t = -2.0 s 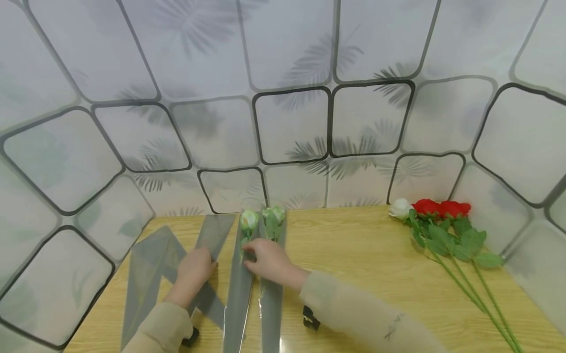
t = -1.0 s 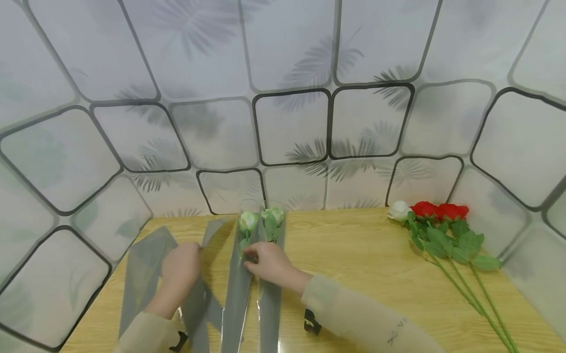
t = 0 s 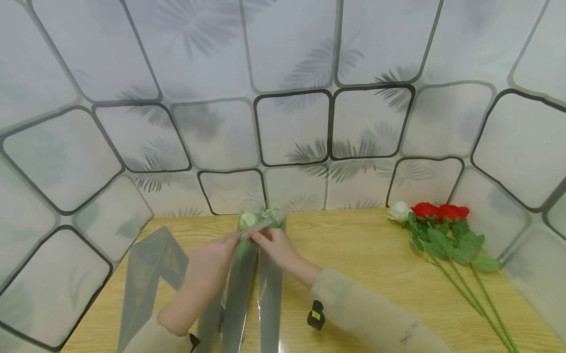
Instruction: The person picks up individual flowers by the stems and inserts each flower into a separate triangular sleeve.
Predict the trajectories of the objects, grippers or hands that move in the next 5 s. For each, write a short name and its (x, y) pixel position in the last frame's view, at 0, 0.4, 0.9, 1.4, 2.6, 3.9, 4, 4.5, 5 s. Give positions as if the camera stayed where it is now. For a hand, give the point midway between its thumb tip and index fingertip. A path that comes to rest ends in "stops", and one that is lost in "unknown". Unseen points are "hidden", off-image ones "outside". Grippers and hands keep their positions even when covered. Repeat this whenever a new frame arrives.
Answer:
gray translucent triangular flower sleeve: (223, 265) (236, 251) (251, 234) (248, 226) (250, 255) (244, 264) (244, 264) (238, 274) (237, 276)
left hand: (235, 240) (243, 244) (241, 244) (235, 234) (275, 245) (305, 252) (304, 253) (301, 254) (293, 246)
right hand: (248, 232) (268, 218) (295, 207) (298, 216) (301, 247) (300, 253) (299, 254) (298, 254) (305, 258)

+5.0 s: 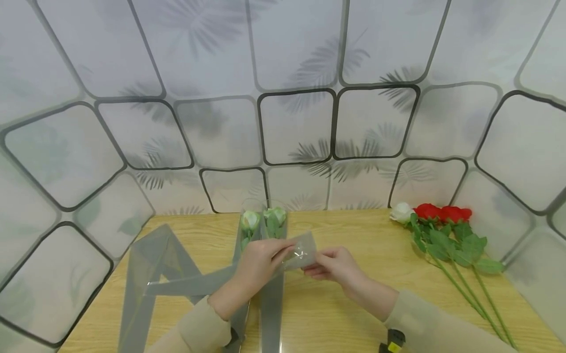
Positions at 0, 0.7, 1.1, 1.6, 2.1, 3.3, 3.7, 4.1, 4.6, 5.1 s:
gray translucent triangular flower sleeve: (239, 275) (239, 274) (238, 276) (236, 277) (233, 278) (231, 279) stops
left hand: (295, 246) (296, 253) (295, 252) (293, 253) (290, 253) (287, 254) stops
right hand: (307, 258) (312, 264) (315, 263) (329, 261) (355, 258) (434, 252) (441, 254) (445, 254) (436, 257) (431, 256)

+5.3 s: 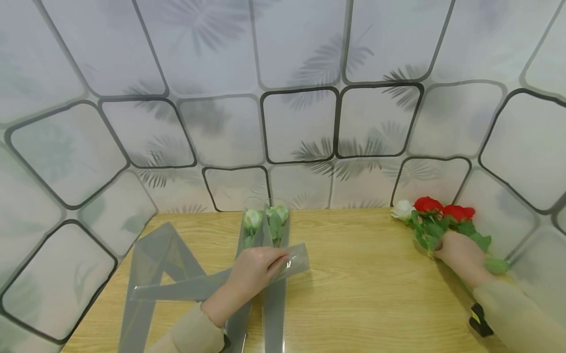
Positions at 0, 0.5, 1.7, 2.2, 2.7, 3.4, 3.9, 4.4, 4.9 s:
white rose with green stem: (425, 242) (419, 240) hidden (394, 213) (391, 210) (376, 210) (364, 214) (358, 218) (358, 219)
left hand: (289, 256) (289, 257) (290, 257) (290, 256) (292, 255) (297, 255) (299, 256) (298, 251) (299, 247)

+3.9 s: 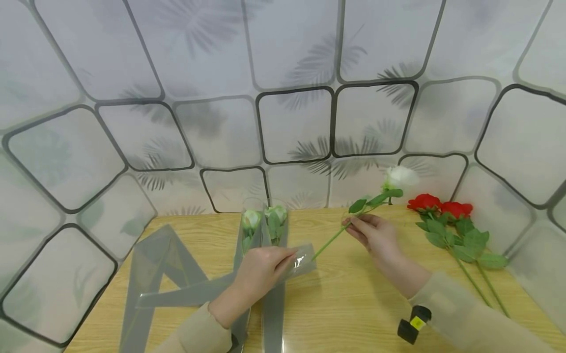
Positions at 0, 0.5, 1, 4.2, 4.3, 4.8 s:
white rose with green stem: (361, 213) (354, 216) (355, 217) (335, 244) (332, 244) (324, 251)
right hand: (351, 217) (347, 220) (343, 222) (329, 236) (329, 237) (323, 247)

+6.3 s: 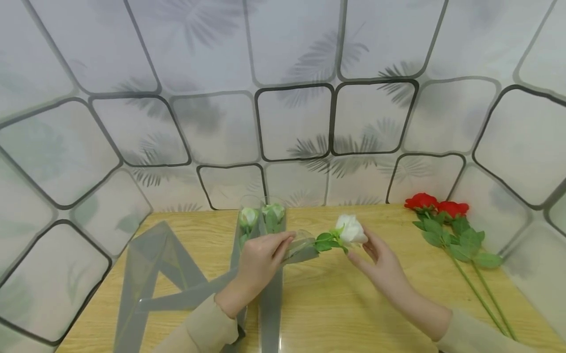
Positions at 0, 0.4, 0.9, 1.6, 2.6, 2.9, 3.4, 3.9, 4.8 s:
white rose with green stem: (308, 249) (298, 250) (295, 250) (295, 255) (300, 260) (299, 258) (303, 254) (297, 252) (293, 257)
left hand: (293, 237) (296, 238) (298, 241) (302, 247) (303, 247) (301, 244) (294, 236) (298, 240) (300, 241)
right hand: (353, 237) (345, 241) (342, 244) (343, 241) (343, 235) (339, 237) (346, 240) (344, 249) (338, 248)

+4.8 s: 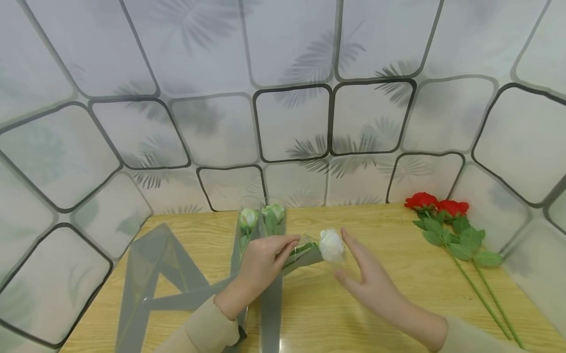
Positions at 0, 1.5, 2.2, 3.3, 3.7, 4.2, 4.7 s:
gray translucent triangular flower sleeve: (237, 283) (243, 281) (241, 280) (252, 277) (256, 276) (258, 277) (271, 281)
white rose with green stem: (292, 258) (281, 266) (280, 264) (290, 261) (289, 263) stops
left hand: (299, 241) (310, 242) (307, 239) (318, 234) (319, 237) (303, 237) (285, 258)
right hand: (337, 248) (318, 257) (326, 249) (316, 254) (319, 256) (320, 258) (326, 258)

